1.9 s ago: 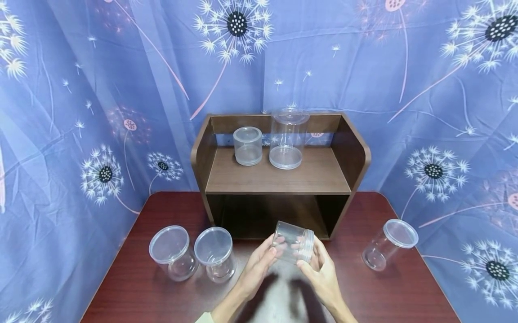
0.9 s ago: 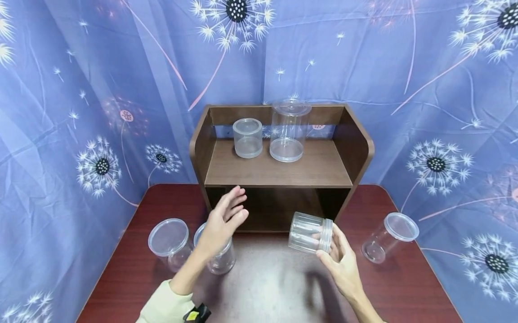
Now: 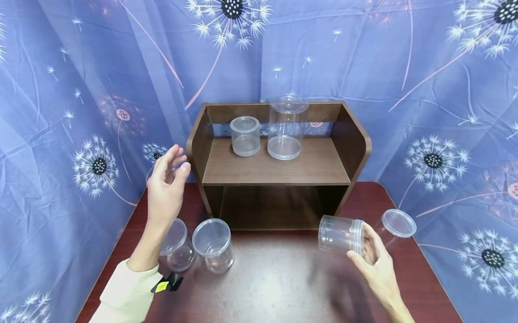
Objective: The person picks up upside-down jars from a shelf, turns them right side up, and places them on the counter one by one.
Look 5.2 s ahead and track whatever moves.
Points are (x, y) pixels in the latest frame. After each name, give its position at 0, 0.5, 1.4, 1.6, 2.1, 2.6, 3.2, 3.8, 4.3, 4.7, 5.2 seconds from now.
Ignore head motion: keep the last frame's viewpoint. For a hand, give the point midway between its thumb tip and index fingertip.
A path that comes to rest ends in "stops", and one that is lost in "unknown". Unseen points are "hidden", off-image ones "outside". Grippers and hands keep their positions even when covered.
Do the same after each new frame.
small clear plastic jar: (341, 235) (353, 244) (376, 257) (385, 259) (382, 260) (361, 260) (353, 259) stops
left hand: (187, 155) (194, 139) stops
right hand: (358, 238) (370, 246) (393, 258) (400, 260) (393, 259) (370, 257) (360, 256) (358, 257) (357, 258) (363, 245) (360, 206)

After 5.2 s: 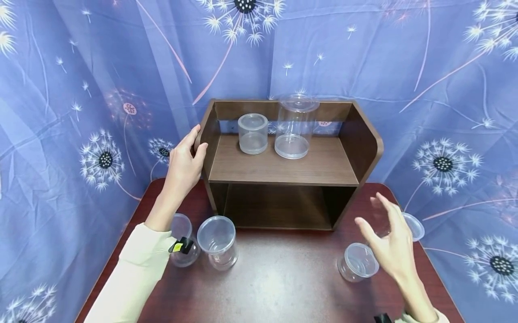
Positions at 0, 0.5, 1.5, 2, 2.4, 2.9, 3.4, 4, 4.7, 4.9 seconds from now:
tall clear plastic jar: (295, 127) (295, 127) (295, 127) (295, 126) (295, 126) (294, 126) (297, 126) (307, 129) (337, 150) (349, 159)
right hand: (369, 208) (345, 159) (319, 112) (310, 105) (308, 103) (306, 104) (308, 105) (320, 108) (358, 134) (371, 143)

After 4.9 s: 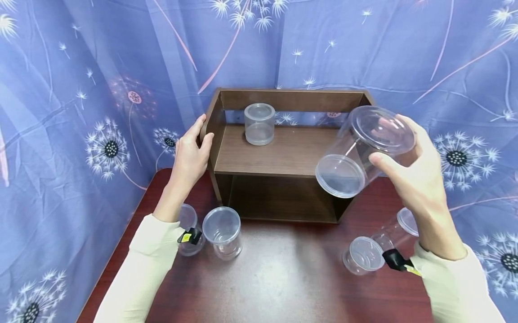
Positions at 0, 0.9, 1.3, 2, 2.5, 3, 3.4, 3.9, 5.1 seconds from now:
tall clear plastic jar: (362, 153) (393, 196) (385, 208) (359, 218) (345, 222) (333, 224) (327, 225) (321, 226) (307, 231)
left hand: (210, 123) (211, 124) (211, 123) (208, 124) (204, 141) (249, 184) (272, 213) (282, 231) (284, 241)
right hand: (385, 136) (422, 186) (413, 198) (387, 211) (371, 216) (361, 219) (354, 220) (348, 220) (339, 224)

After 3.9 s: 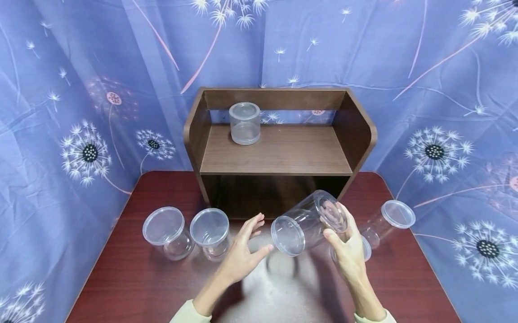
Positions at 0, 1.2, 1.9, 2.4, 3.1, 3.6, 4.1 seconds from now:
tall clear plastic jar: (308, 223) (295, 229) (290, 229) (286, 230) (280, 232) (280, 234) (278, 238)
left hand: (270, 230) (273, 240) (270, 238) (265, 237) (255, 234) stops
right hand: (334, 216) (325, 220) (321, 220) (323, 220) (354, 198) (382, 163) (386, 132)

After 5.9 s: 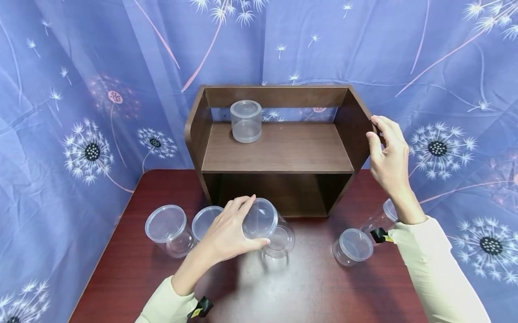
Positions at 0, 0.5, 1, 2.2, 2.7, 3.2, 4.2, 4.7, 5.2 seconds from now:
tall clear plastic jar: (268, 228) (262, 231) (259, 233) stops
left hand: (264, 218) (265, 218) (265, 222) (267, 228) (263, 205) (242, 160) (236, 115) (240, 113) (243, 110)

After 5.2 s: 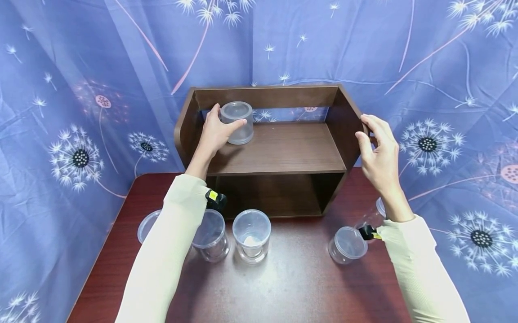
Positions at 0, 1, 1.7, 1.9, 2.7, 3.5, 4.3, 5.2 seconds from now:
short frosted plastic jar: (237, 123) (237, 125) (238, 136) (239, 142) (251, 161) (266, 188) (278, 202) (290, 215)
left hand: (233, 111) (236, 113) (236, 124) (236, 128) (249, 150) (264, 179) (276, 193) (286, 206)
right hand: (363, 125) (362, 124) (363, 125) (363, 124) (362, 122) (363, 123) (380, 164) (339, 219)

